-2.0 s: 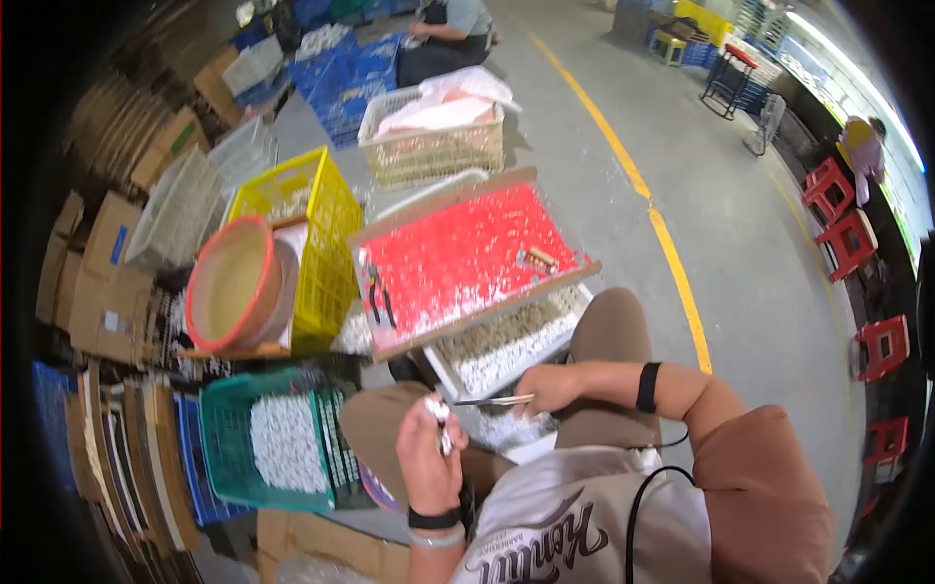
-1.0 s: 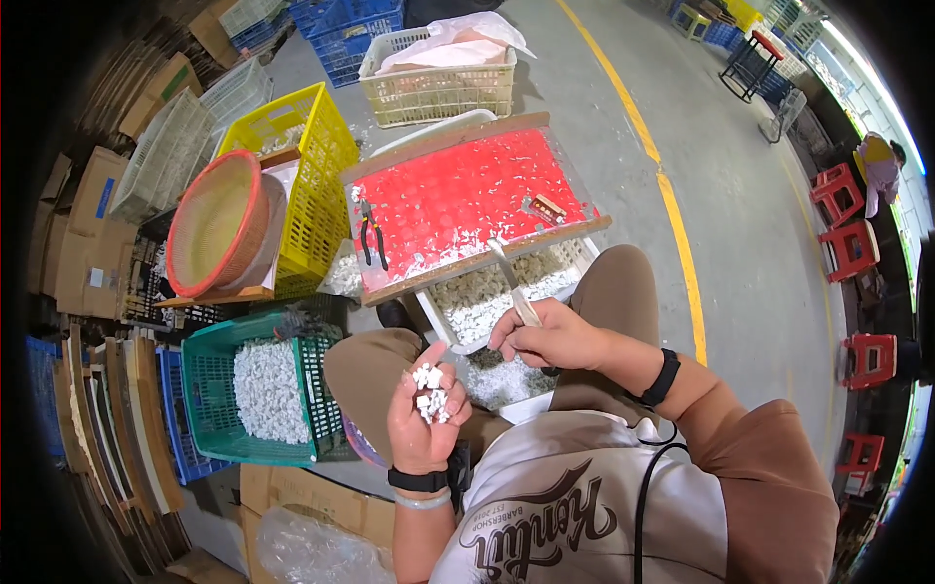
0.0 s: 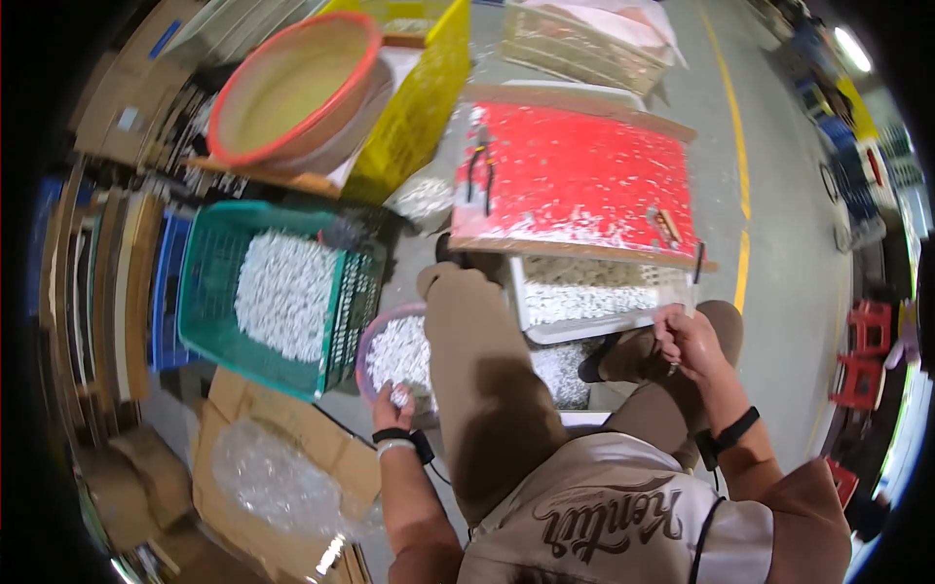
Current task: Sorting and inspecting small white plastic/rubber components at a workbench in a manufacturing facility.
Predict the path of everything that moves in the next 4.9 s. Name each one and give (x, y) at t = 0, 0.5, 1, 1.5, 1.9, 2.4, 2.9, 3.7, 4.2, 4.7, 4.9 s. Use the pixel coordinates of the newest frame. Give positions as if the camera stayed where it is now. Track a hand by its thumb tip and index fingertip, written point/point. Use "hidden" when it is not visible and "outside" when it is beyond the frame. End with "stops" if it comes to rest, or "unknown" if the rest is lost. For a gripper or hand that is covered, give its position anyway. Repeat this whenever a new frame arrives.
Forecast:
slim trimming knife with pale handle: (692, 292) (658, 301) (663, 288) (773, 320) (758, 314) (778, 311) (709, 239) (502, 215) (510, 220) stops
left hand: (380, 395)/(380, 390) (379, 411)/(387, 410) (218, 418)/(223, 396) (247, 414)/(256, 379) (291, 399)/(296, 357) (128, 315)/(160, 236) (639, 224)/(643, 233) (456, 244)/(461, 252) (452, 242)/(467, 248) (449, 225)/(463, 235) (457, 232)/(465, 240)
right hand: (662, 315)/(651, 320) (637, 328)/(627, 334) (653, 315)/(656, 321) (755, 333)/(757, 337) (751, 332)/(749, 339) (778, 314)/(769, 319) (705, 235)/(695, 233) (520, 261)/(504, 223) (652, 262)/(649, 256) (637, 247)/(636, 243) (637, 243)/(635, 239)

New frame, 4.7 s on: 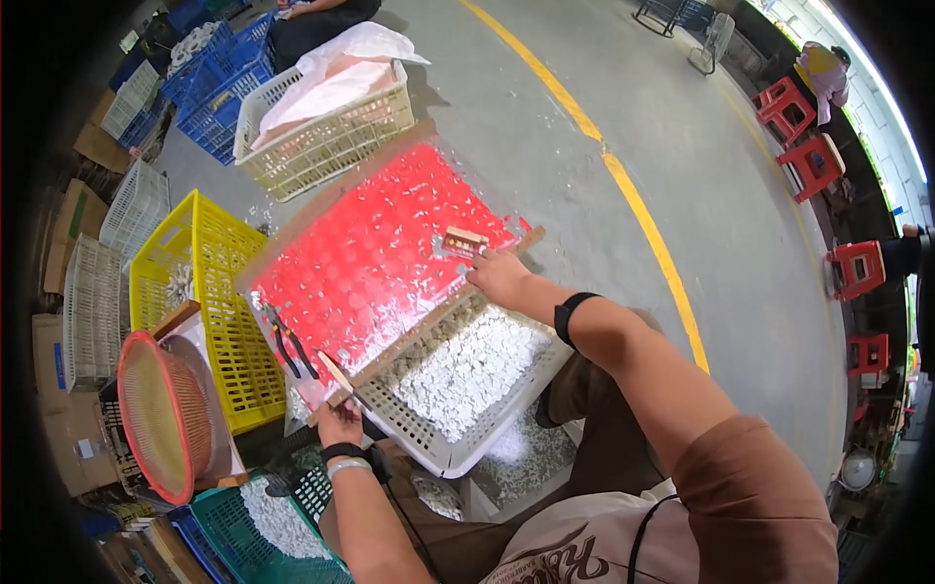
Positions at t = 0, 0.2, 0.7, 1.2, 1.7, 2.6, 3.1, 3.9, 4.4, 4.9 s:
left hand: (322, 397)/(339, 395) (324, 403)/(337, 403) (382, 427)/(390, 421) (317, 426)/(323, 416) (322, 410)/(325, 399) (330, 392)/(334, 382) (346, 368)/(354, 361) (377, 356)/(384, 354) (437, 399)/(434, 389) (432, 406)/(424, 391)
right hand: (483, 286)/(480, 282) (480, 282)/(477, 279) (452, 381)/(447, 362) (410, 346)/(406, 338) (450, 404)/(444, 389) (428, 408)/(410, 398) (447, 327)/(440, 315) (474, 368)/(470, 345) (437, 334)/(412, 313) (440, 340)/(418, 322)

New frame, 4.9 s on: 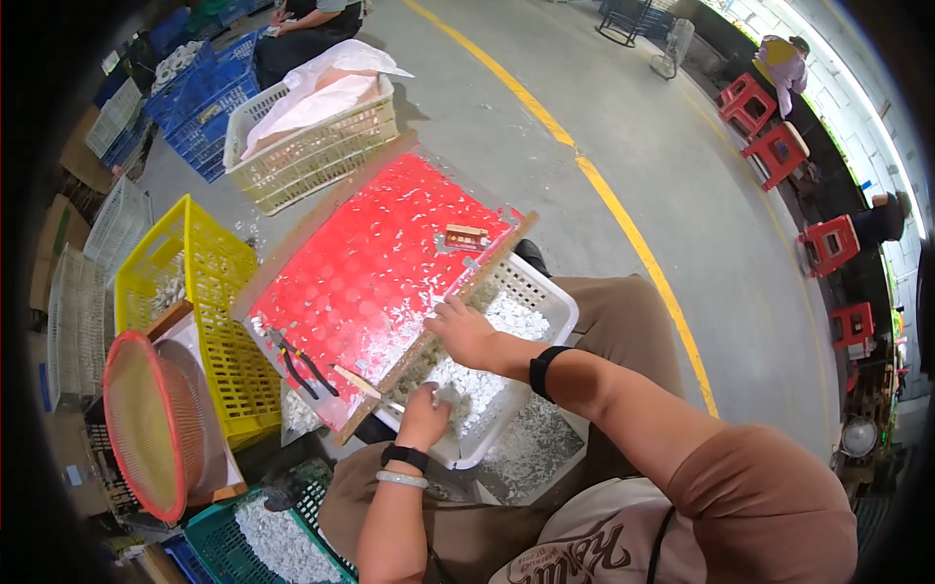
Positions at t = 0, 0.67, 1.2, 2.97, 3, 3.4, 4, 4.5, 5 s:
slim trimming knife with pale handle: (361, 384) (357, 380) (245, 410) hidden hidden hidden hidden hidden hidden
left hand: (449, 402)/(437, 389) (478, 429)/(472, 424) (473, 410)/(466, 382) (450, 360)/(433, 364) (457, 362)/(439, 365) (450, 389)/(417, 399) (421, 394)/(403, 407) (436, 368)/(433, 387) (435, 373)/(452, 380)
right hand: (452, 338)/(430, 322) (376, 407)/(388, 416) (262, 438)/(270, 441) (446, 349)/(440, 347) (449, 350)/(443, 347) (453, 363)/(448, 347) (439, 370)/(449, 349) (454, 348)/(466, 339) (441, 367)/(450, 349)

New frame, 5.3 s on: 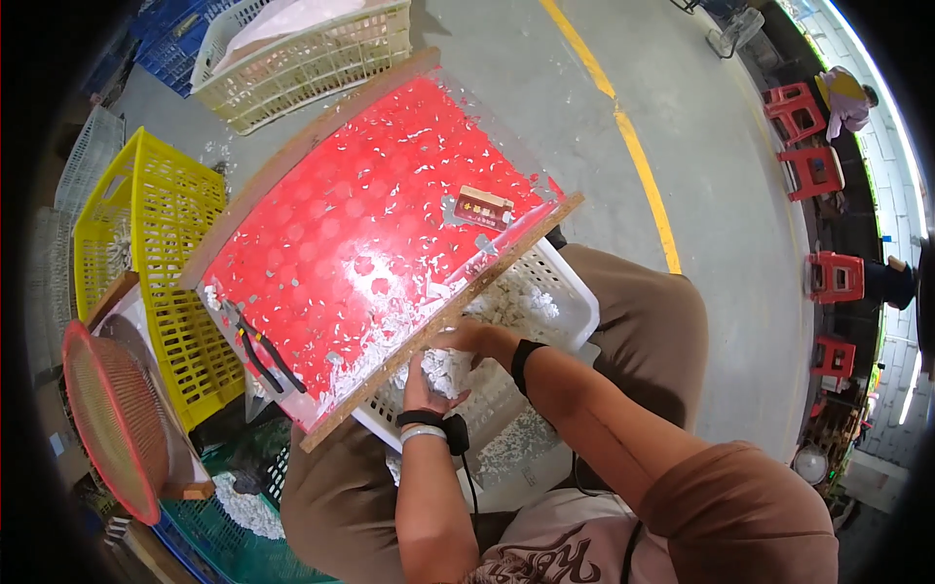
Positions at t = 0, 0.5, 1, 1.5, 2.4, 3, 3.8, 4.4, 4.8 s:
double handful of white plastic pieces: (443, 369) (454, 401) (421, 390) (355, 296) (361, 289) stops
left hand: (420, 352)/(442, 349) (416, 366)/(442, 358) (370, 334)/(400, 328) (325, 275)/(339, 268) (319, 317)/(302, 305) (417, 374)/(397, 351) (455, 381)/(432, 360) (458, 366)/(433, 354) (400, 366)/(398, 369)
right hand: (431, 344)/(438, 332) (431, 361)/(433, 340) (381, 325)/(392, 329) (341, 236)/(356, 231) (459, 218)/(467, 188) (320, 252)/(314, 238) (504, 307)/(499, 301) (471, 344)/(475, 320) (460, 314)/(469, 293)

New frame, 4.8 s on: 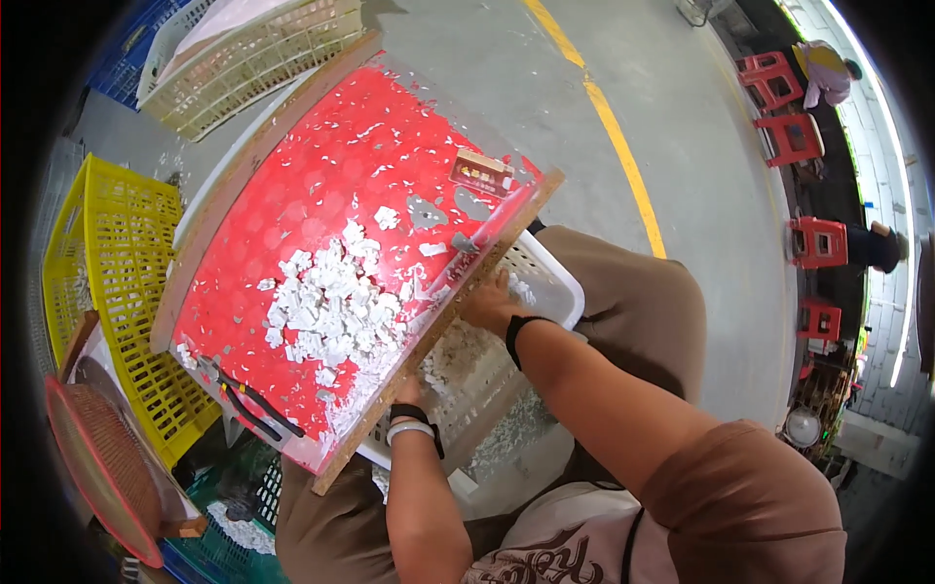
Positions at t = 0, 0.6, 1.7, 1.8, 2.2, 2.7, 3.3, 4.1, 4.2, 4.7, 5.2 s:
double handful of white plastic pieces: hidden hidden hidden hidden (450, 360) (475, 336) (476, 382) (409, 364) (406, 332) (336, 275) (347, 267)
left hand: (403, 356)/(401, 358) (428, 345)/(421, 356) (473, 401)/(439, 358) (449, 349)/(434, 359) (431, 366)/(418, 355) (442, 320)/(462, 311) (438, 359)/(463, 348) (352, 344)/(390, 319) (349, 307)/(388, 281) (292, 278)/(311, 271) (292, 332)/(298, 320)
right hand: (462, 302)/(471, 278) (460, 310)/(466, 291) (443, 324)/(438, 306) (448, 315)/(442, 299) (441, 337)/(436, 327) (458, 306)/(455, 301) (458, 353)/(458, 336) (374, 313)/(381, 329) (370, 272)/(373, 287) (310, 226)/(329, 218) (419, 218)/(423, 191)

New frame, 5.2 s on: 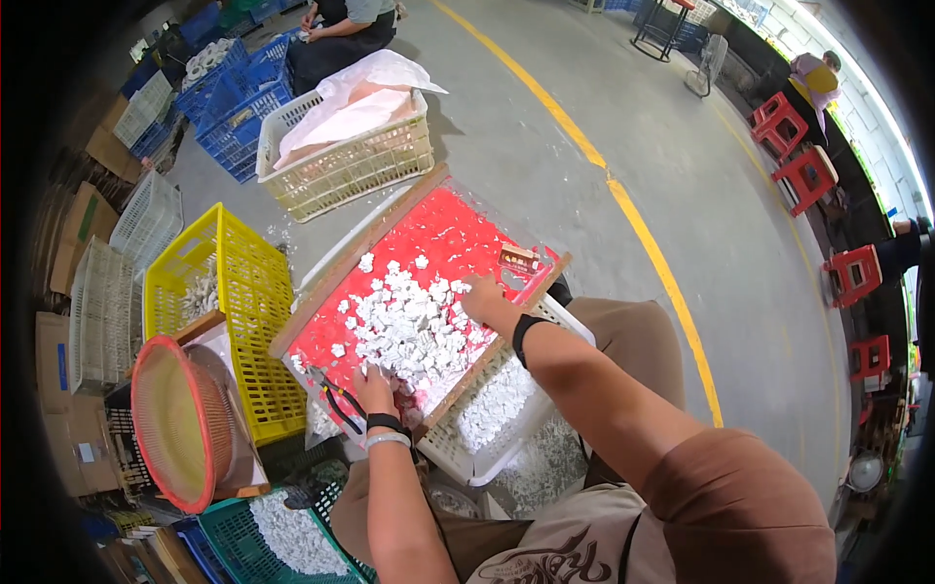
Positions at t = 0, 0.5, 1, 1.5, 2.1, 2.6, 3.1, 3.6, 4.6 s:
left hand: (370, 365)/(374, 360) (399, 398)/(397, 402) (404, 397)/(409, 395) (441, 406)/(446, 404) (471, 411)/(459, 407) (481, 390)/(463, 385) (455, 393)/(440, 386) (470, 389)/(459, 385) (477, 388)/(483, 385)
right hand: (467, 295)/(470, 277) (505, 419)/(496, 404) (471, 383)/(479, 384) (505, 354)/(499, 350) (494, 367)/(491, 346) (481, 388)/(481, 380) (465, 367)/(459, 362) (476, 378)/(476, 372) (477, 385)/(482, 374)

